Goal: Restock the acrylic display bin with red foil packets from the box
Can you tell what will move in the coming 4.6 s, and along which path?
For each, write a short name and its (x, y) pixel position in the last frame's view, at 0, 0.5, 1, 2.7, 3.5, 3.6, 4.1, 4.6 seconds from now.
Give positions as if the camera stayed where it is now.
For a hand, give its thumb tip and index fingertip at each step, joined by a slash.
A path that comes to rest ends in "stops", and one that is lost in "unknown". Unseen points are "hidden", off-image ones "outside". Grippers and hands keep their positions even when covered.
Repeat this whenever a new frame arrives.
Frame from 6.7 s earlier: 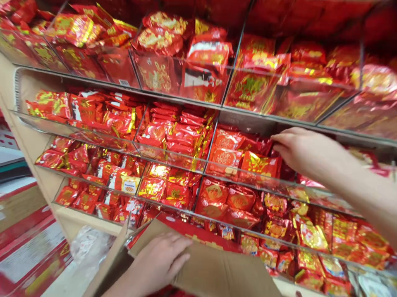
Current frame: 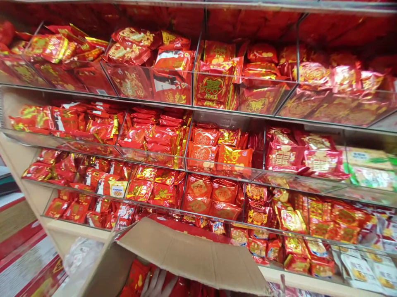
red foil snack packet: hidden hidden outside (242, 216) (206, 136) stops

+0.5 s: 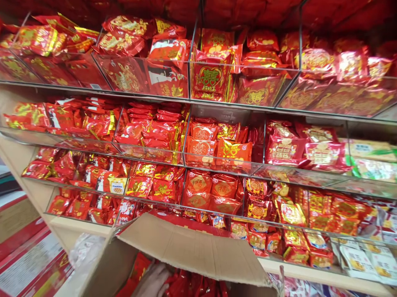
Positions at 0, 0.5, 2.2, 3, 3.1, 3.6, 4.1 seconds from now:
red foil snack packet: hidden outside (240, 210) (204, 131) stops
left hand: (166, 287)/(176, 278) (212, 271)/outside (171, 248)/(179, 227) (158, 246)/(166, 241) (158, 247)/(166, 242) (156, 252)/(168, 243) outside/(187, 287)

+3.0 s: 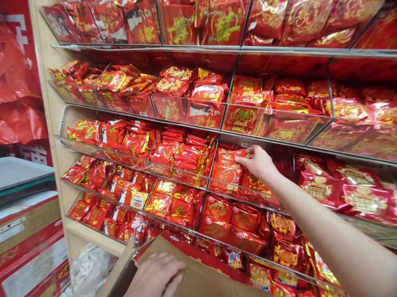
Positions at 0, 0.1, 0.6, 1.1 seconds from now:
left hand: (178, 276)/(186, 271) (178, 277)/(187, 273) (178, 283)/(190, 275) outside
right hand: (235, 157)/(244, 156) (235, 157)/(244, 158) (244, 155)/(249, 161) outside

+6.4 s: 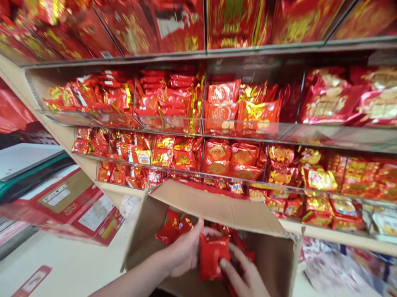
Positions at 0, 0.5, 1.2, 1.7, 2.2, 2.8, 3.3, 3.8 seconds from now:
red foil snack packet: (213, 257) (236, 245) (237, 237) (253, 174) (271, 107) hidden hidden hidden
left hand: (208, 228)/(220, 242) (216, 221)/(230, 218) (231, 235)/(231, 204) unknown
right hand: (221, 265)/(216, 247) (249, 258)/(244, 242) (251, 241)/(252, 223) unknown

